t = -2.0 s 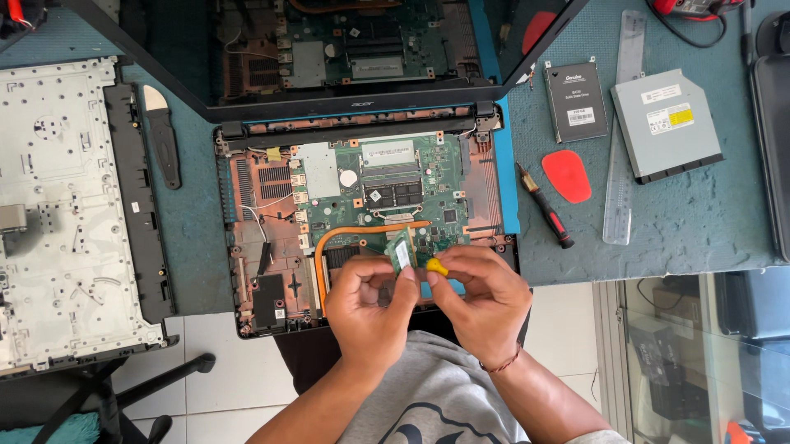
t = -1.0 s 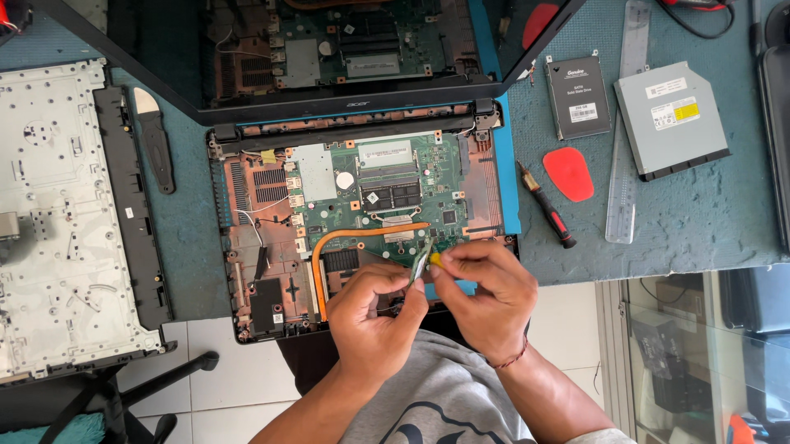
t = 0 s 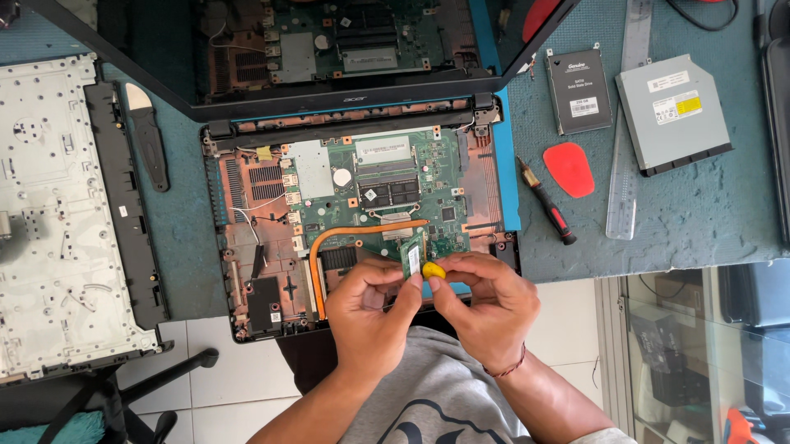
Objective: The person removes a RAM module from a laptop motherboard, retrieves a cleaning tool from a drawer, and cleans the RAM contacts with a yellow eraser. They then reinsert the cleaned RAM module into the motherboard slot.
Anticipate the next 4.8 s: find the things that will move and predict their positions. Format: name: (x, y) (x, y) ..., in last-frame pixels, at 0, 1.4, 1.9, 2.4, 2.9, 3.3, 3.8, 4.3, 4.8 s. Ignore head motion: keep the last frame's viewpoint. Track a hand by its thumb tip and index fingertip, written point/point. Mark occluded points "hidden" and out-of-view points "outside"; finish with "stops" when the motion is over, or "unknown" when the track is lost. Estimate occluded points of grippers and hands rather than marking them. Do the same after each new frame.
yellow eraser: (433, 270) (438, 275) (439, 274) (437, 273) (442, 272) (443, 271) (442, 270) (457, 269) (455, 270)
right hand: (433, 279)/(451, 264) (435, 281)/(470, 256) (436, 279)/(468, 250) (431, 279)/(465, 247) (440, 275)/(472, 246) (438, 275)/(473, 246) (440, 274)/(476, 246) (455, 269)/(481, 243) (452, 269)/(474, 246)

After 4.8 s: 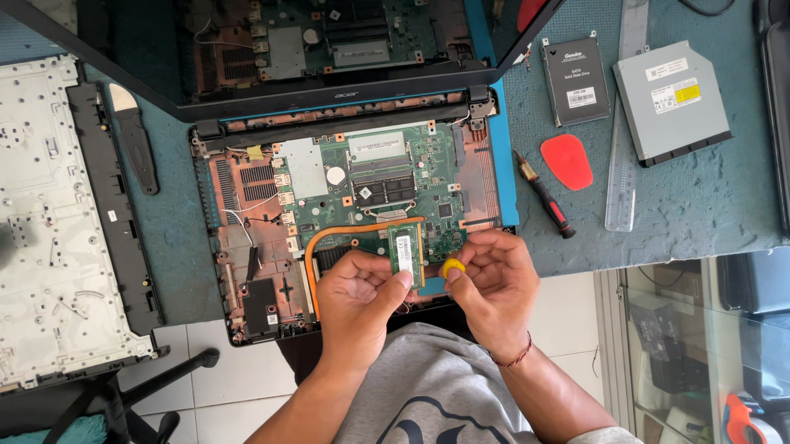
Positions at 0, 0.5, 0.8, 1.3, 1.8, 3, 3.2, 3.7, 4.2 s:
green RAM module: (407, 254) (413, 257) (424, 258) (386, 221) (363, 136) (372, 143) (373, 145) (370, 149) (366, 151)
yellow eraser: (453, 268) (451, 267) (454, 269) (462, 220) (437, 125) (438, 133) (437, 135) (436, 139) (433, 143)
left hand: (406, 278)/(392, 272) (409, 279)/(396, 271) (409, 279)/(404, 267) (361, 232)/(372, 218) (347, 138)/(351, 123) (349, 136)/(362, 129) (352, 142)/(362, 136) (351, 151)/(360, 138) (353, 174)/(354, 144)
right hand: (449, 267)/(471, 243) (449, 267)/(448, 256) (451, 265)/(449, 260) (426, 229)/(414, 205) (398, 123)/(397, 125) (409, 133)/(403, 138) (408, 133)/(402, 140) (407, 137)/(392, 131) (402, 149)/(394, 134)

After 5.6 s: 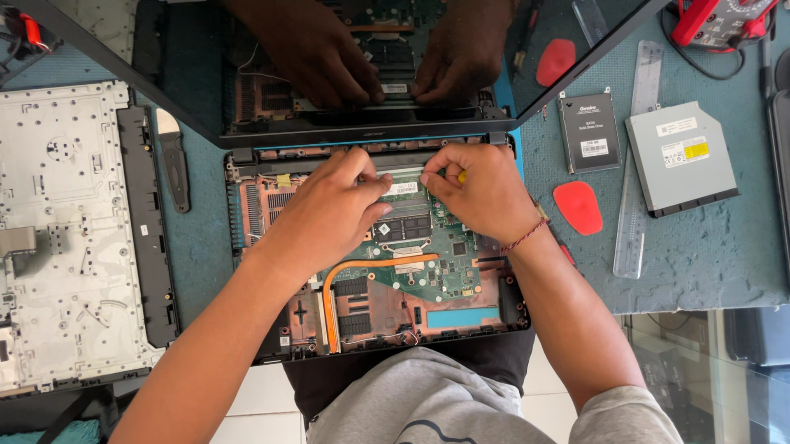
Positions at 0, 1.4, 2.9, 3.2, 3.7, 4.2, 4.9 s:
yellow eraser: (462, 178) (473, 181) (476, 238) (469, 231) stops
left hand: (383, 206)/(379, 197) (371, 209)/(369, 179) (375, 254)/(372, 243) (370, 240)/(366, 237) (367, 241)/(368, 238) (369, 240)/(369, 237) (362, 238)/(367, 237)
right hand: (429, 178)/(428, 174) (441, 180)/(439, 174) (445, 231)/(440, 226) (439, 227)/(439, 225) (439, 228)/(434, 228) (441, 227)/(436, 226) (442, 225)/(436, 222)

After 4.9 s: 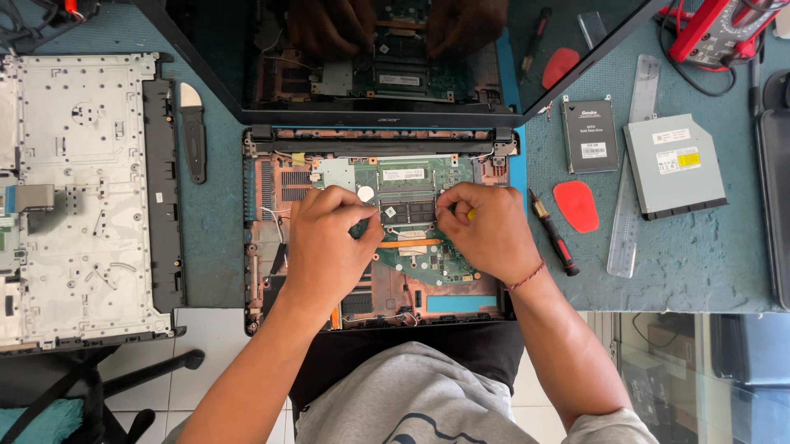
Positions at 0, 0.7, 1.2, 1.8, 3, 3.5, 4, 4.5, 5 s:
black RAM module: (407, 212) (410, 212) (410, 211) (410, 214) (440, 272) (433, 276) (445, 311) (441, 286) (447, 269)
yellow eraser: (470, 213) (474, 215) hidden hidden (517, 269) (501, 279) (485, 297) (486, 288) (482, 285)
left hand: (370, 217)/(375, 215) (385, 224)/(393, 221) (382, 225)/(387, 222) (393, 229)/(390, 225) (428, 280)/(424, 268) (427, 289)/(420, 262) (448, 321)/(447, 302) (444, 299)/(438, 290) (451, 284)/(441, 264)
right hand: (447, 211)/(441, 207) (451, 213)/(445, 205) (438, 220)/(431, 222) (437, 224)/(438, 233) (489, 265)/(483, 252) (496, 282)/(499, 269) (476, 305)/(484, 297) (483, 298)/(492, 279) (481, 294)/(489, 266)

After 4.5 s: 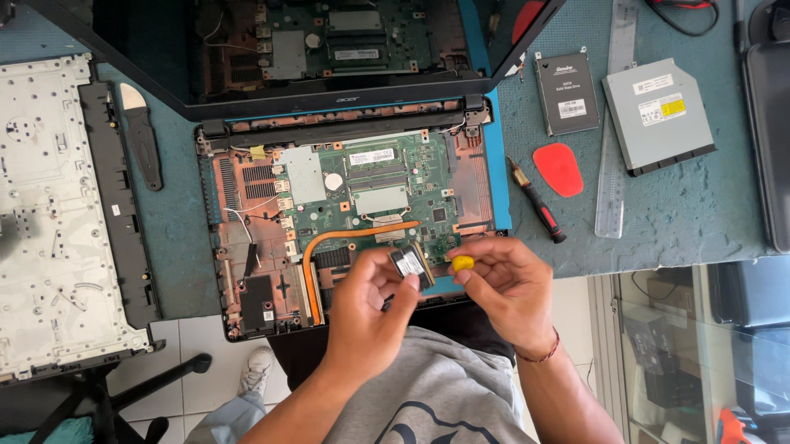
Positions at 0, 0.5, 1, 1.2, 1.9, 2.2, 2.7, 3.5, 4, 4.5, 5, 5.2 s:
black RAM module: (412, 266) (417, 248) (410, 243) (405, 243) (397, 244) (386, 244) (407, 248) (409, 246) (416, 253) stops
yellow eraser: (462, 263) (458, 261) (433, 305) (422, 313) (413, 327) (421, 326) (451, 272) (456, 263) (447, 267) (447, 269) (448, 266) (447, 261)
left hand: (416, 280)/(410, 271) (422, 263)/(410, 244) (411, 252)/(402, 232) (408, 250)/(399, 230) (400, 253)/(389, 240) (390, 258)/(376, 249) (412, 266)/(398, 244) (420, 265)/(401, 241) (422, 267)/(408, 244) (424, 269)/(414, 246) stops
right hand: (459, 274)/(466, 253) (457, 270)/(463, 240) (436, 313)/(432, 293) (422, 318)/(420, 304) (410, 332)/(414, 320) (418, 335)/(418, 314) (460, 277)/(453, 260) (449, 274)/(457, 258) (441, 274)/(454, 267) (439, 274)/(452, 271) (443, 271)/(457, 273) (442, 265)/(455, 267)

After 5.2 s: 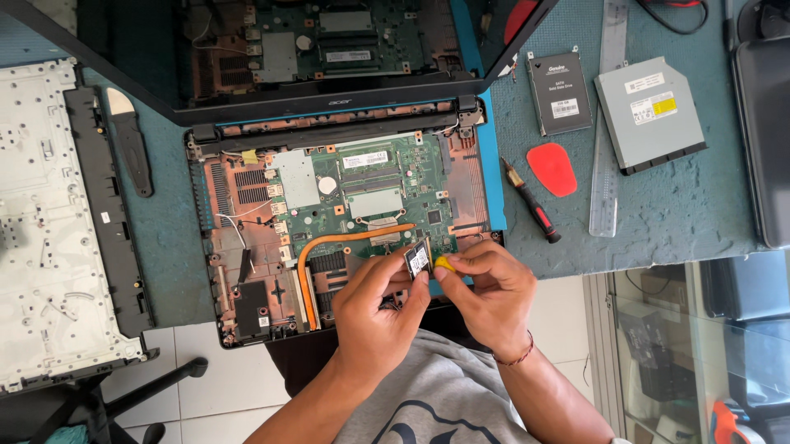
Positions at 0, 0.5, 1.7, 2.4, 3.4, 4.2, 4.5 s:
right hand: (439, 267)/(452, 270) (435, 273)/(447, 270) (441, 265)/(450, 266) (441, 268)/(453, 265) (447, 262)/(458, 257) stops

